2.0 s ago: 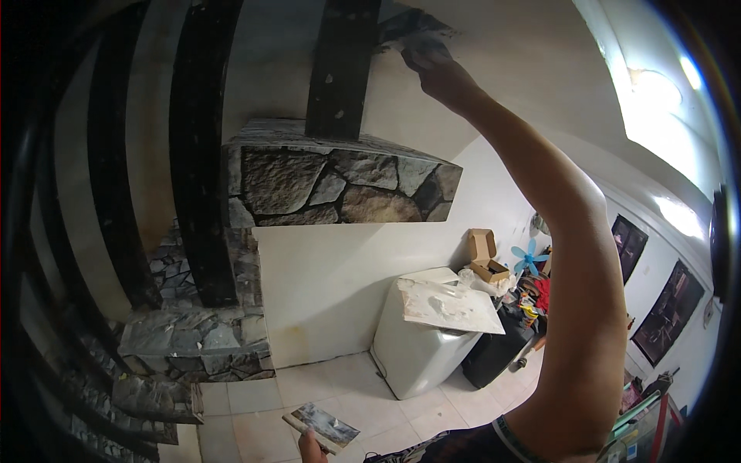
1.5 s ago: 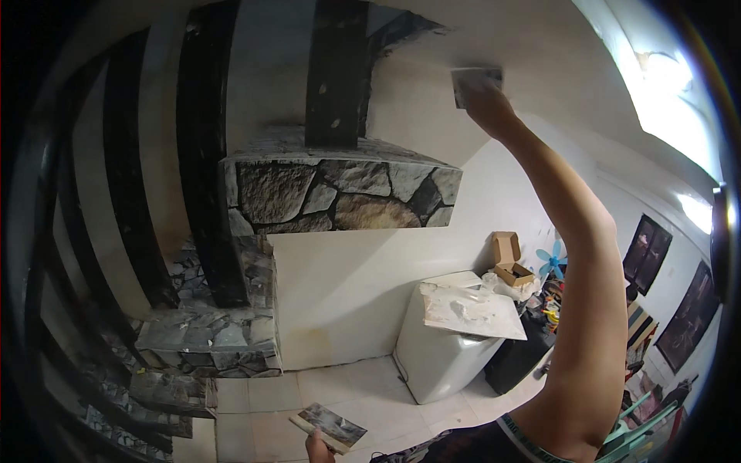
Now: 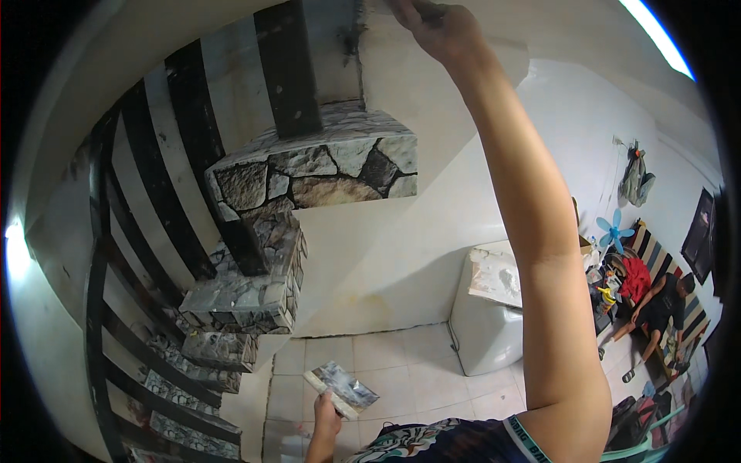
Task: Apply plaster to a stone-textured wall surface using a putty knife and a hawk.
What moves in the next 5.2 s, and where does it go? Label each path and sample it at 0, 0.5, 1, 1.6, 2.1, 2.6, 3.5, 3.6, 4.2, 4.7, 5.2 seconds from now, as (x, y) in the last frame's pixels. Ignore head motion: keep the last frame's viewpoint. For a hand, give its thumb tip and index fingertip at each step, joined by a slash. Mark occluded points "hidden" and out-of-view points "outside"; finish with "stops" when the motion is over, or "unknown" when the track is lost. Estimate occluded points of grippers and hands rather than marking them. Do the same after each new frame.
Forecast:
wide putty knife with wooden grip: (343, 389) (337, 387) (346, 382) (335, 388) (344, 382) (328, 405) (322, 406) (317, 407) (328, 392) (348, 381) (410, 323)
flat metal scraper blade: (417, 9) (489, 21) (409, 23) (513, 62) (398, 49) (457, 18) (388, 37) (382, 32) (415, 11) (513, 170) (458, 351)
left hand: (330, 389)/(334, 384) (324, 387)/(329, 383) (331, 382)/(336, 378) (323, 388)/(329, 383) (330, 382)/(336, 378) (314, 410)/(317, 404) (308, 410)/(312, 402) (304, 413)/(307, 406) (314, 394)/(321, 388) (331, 380)/(340, 376) (398, 321)/(409, 318)
right hand: (423, 4)/outside (506, 25)/(490, 9) (430, 14)/(408, 9) (527, 62)/(509, 57) (414, 47)/(398, 45) (458, 12)/(445, 1) (396, 27)/(388, 18) (390, 20)/(382, 8) (429, 1)/outside (533, 186)/(532, 160) (471, 372)/(459, 345)

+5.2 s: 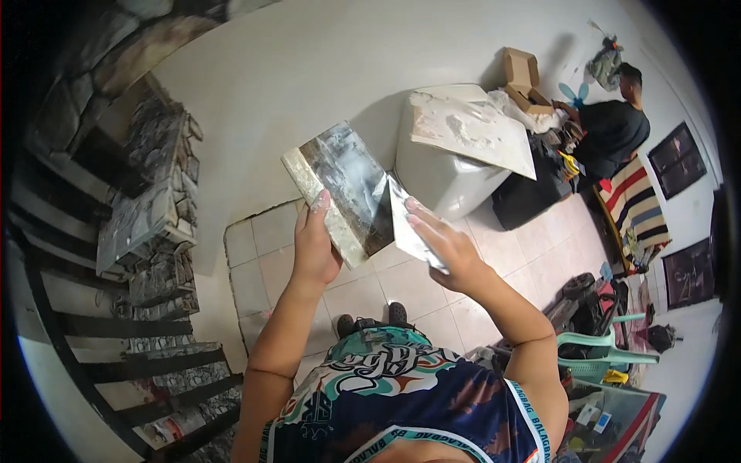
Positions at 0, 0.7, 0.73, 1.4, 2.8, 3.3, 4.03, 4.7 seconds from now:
wide putty knife with wooden grip: (343, 191) (376, 167) (379, 170) (358, 219) (275, 263) (270, 268) (271, 266) (278, 266)
flat metal scraper blade: (412, 225) (471, 215) (468, 218) (440, 186) hidden hidden hidden hidden
left hand: (326, 193)/(341, 184) (370, 196)/(367, 179) (374, 202)/(372, 188) (337, 245)/(335, 223) (278, 280)/(273, 277) (274, 283)/(269, 279) (274, 280)/(269, 276) (279, 280)/(275, 276)
right hand: (432, 251)/(413, 219) (477, 220)/(480, 207) (474, 222)/(475, 209) (460, 195)/(453, 169) unknown

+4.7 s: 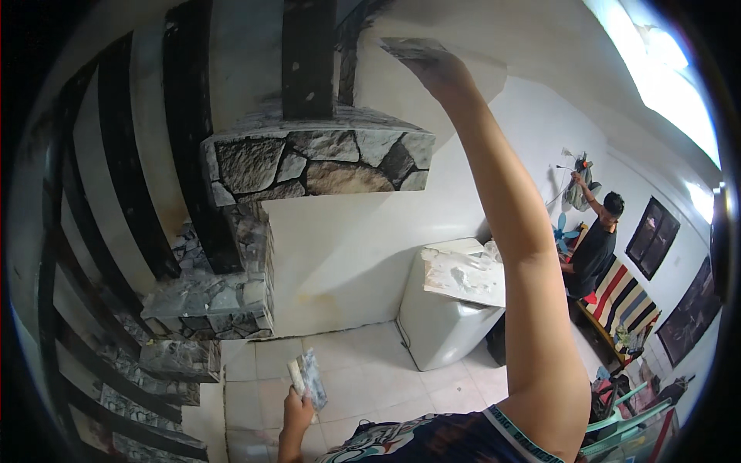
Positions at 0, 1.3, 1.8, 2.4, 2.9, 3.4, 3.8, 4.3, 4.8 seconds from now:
wide putty knife with wooden grip: (308, 380) (304, 385) (296, 385) (311, 377) (322, 391) (354, 375) (336, 379) (300, 403) (304, 381)
flat metal scraper blade: (415, 52) (493, 78) (408, 36) (566, 66) (466, 339) (487, 264) (435, 84) (394, 34) (440, 114)
left hand: (308, 392)/(303, 389) (303, 397)/(298, 393) (297, 401)/(291, 396) (311, 390)/(307, 386) (320, 397)/(315, 393) (351, 380)/(349, 378) (332, 384)/(332, 382) (297, 408)/(292, 402) (299, 387)/(298, 380)
right hand: (428, 42)/(411, 35) (511, 84)/(501, 72) (418, 26)/(405, 18) (564, 91)/(563, 79) (479, 344)/(476, 332) (498, 268)/(492, 258) (447, 86)/(438, 76) (409, 26)/(396, 19) (486, 19)/(479, 7)

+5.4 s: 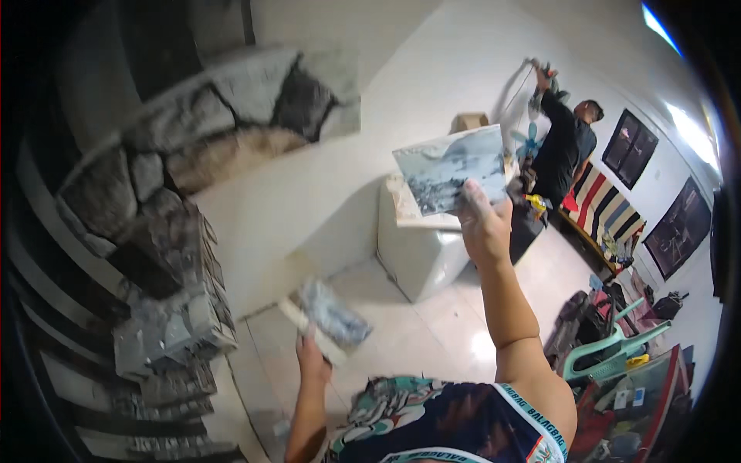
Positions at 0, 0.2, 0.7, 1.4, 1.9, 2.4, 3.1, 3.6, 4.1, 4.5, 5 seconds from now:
wide putty knife with wooden grip: (326, 321) (347, 279) (388, 274) (404, 283) (327, 329) (294, 362) (285, 421) (279, 416) (281, 409) (283, 420) (280, 412)
flat metal scraper blade: (454, 170) (440, 264) (429, 279) (424, 288) (455, 196) outside outside outside outside outside outside
left hand: (311, 326)/(314, 316) (328, 288)/(333, 279) (372, 278)/(376, 269) (382, 313)/(381, 298) (329, 349)/(318, 338) (302, 375)/(293, 372) (293, 432)/(284, 429) (287, 426)/(275, 425) (288, 420)/(278, 420) (290, 431)/(277, 429) (284, 426)/(272, 426)
right hand: (474, 183)/(467, 165) (445, 282)/(438, 262) (452, 301)/(436, 275) (434, 282)/(427, 277) (475, 194)/(461, 167) outside outside outside outside outside outside

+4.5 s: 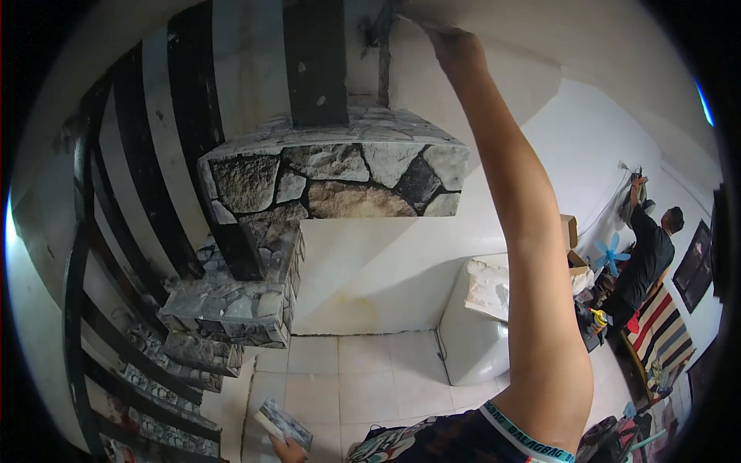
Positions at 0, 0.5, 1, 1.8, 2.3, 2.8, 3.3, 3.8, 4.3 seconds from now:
wide putty knife with wooden grip: (284, 426) (285, 418) (301, 405) (305, 400) (349, 399) (442, 373) (359, 421) (404, 369) (389, 403)
flat metal scraper blade: (426, 23) (548, 65) (431, 36) (570, 85) (508, 390) (555, 422) (563, 389) (547, 309) (524, 288)
left hand: (284, 437)/(273, 430) (282, 431)/(271, 426) (302, 419)/(294, 411) (302, 413)/(296, 405) (343, 402)/(339, 395) (437, 370)/(433, 368) (364, 424)/(357, 420) (402, 369)/(397, 366) (387, 400)/(380, 401)
right hand: (444, 19)/(430, 10) (565, 80)/(557, 57) (440, 34)/(428, 25) (581, 109)/(576, 84) (510, 397)/(506, 390) (544, 433)/(543, 429) (556, 404)/(553, 402) (544, 322)/(544, 323) (520, 310)/(518, 309)

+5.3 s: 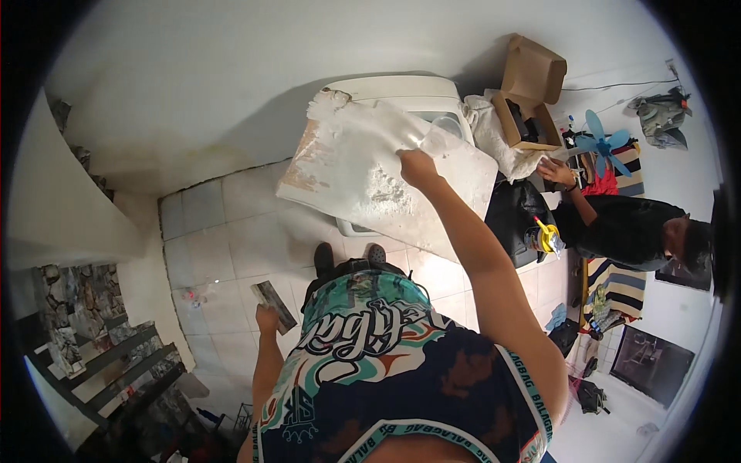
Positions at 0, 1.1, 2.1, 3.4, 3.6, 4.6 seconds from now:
wide putty knife with wooden grip: (274, 306) (263, 302) (271, 306) (271, 303) (269, 304) (264, 288)
flat metal scraper blade: (402, 154) (429, 196) stops
clear plastic cup: (441, 134) (436, 150) (410, 176) (417, 156) (428, 132) (428, 130)
left hand: (270, 306)/(266, 305) (259, 300)/(255, 301) (268, 305)/(264, 306) (269, 302)/(263, 301) (266, 305)/(261, 304) (262, 287)/(257, 287)
right hand: (407, 165)/(398, 159) (434, 181)/(449, 160) (421, 185)/(416, 162) (414, 170)/(421, 143) (418, 141)/(437, 121) (433, 199)/(439, 187)

